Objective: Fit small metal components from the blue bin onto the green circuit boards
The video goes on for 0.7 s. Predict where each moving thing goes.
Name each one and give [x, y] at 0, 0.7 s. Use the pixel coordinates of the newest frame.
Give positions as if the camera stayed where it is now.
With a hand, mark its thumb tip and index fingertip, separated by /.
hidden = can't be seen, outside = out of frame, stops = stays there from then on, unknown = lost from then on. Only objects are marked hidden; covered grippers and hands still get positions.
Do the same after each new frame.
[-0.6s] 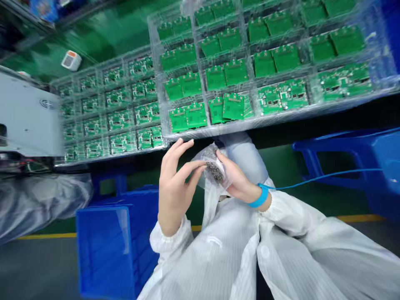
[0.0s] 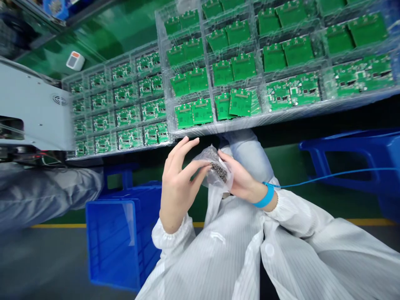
small clear bag of metal parts: [216, 170] [216, 160]
left hand: [206, 165]/[209, 165] [220, 194]/[184, 145]
right hand: [214, 151]/[206, 160] [221, 143]/[210, 147]

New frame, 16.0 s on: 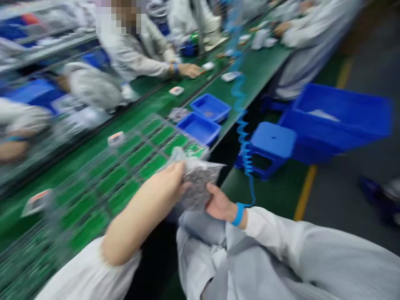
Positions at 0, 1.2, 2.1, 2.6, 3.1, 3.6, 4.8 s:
large clear bag of metal springs: [198, 183] [225, 143] [227, 129] [234, 121] [243, 119] [240, 121] [228, 136]
left hand: [189, 180]/[189, 175] [216, 138]/[217, 133] [216, 112]/[218, 104] [198, 97]/[197, 92] [197, 122]/[199, 118] [198, 105]/[203, 101] unknown
right hand: [205, 182]/[196, 180] [231, 140]/[225, 139] [236, 124]/[228, 122] [243, 119]/[237, 117] [250, 118]/[244, 115] [249, 121]/[244, 118] [235, 136]/[232, 135]

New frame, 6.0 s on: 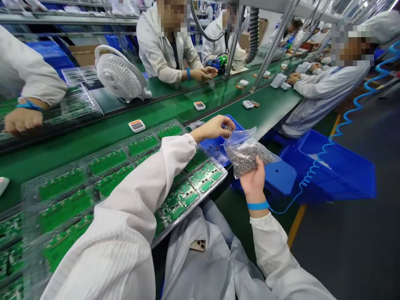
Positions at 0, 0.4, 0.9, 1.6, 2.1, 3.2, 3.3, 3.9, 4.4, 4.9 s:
small pinch of metal springs: [227, 127] [216, 135] [217, 138] [216, 145] hidden hidden hidden hidden hidden hidden
left hand: [229, 134]/[234, 131] [218, 135]/[220, 136] [221, 135]/[220, 138] [217, 140]/[218, 140] [235, 143]/[241, 148] [236, 160]/[235, 153] [236, 161]/[234, 153] [233, 161]/[231, 154] [230, 151]/[233, 145] [228, 144]/[228, 137]
right hand: [256, 155]/[251, 150] [256, 157]/[251, 152] [258, 158]/[252, 153] [257, 159]/[252, 153] [256, 160]/[251, 154] [247, 156]/[243, 152] [246, 156]/[243, 152] [245, 156]/[241, 152] [248, 157]/[244, 152] [250, 157]/[246, 153]

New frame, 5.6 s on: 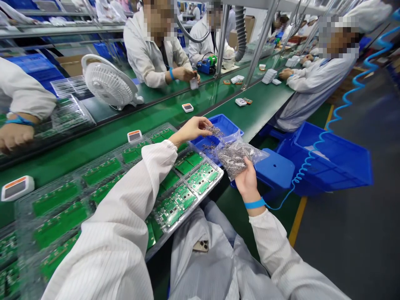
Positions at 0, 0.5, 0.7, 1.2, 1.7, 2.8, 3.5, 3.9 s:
tangled clump of metal springs: [214, 132] [208, 127] [206, 125] [209, 140] [209, 150] hidden hidden hidden
left hand: [213, 136]/[211, 128] [207, 131]/[205, 124] [206, 129]/[203, 123] [210, 138]/[209, 134] [210, 138]/[210, 135] [217, 152]/[217, 149] [212, 140]/[212, 138] [222, 156]/[219, 153]

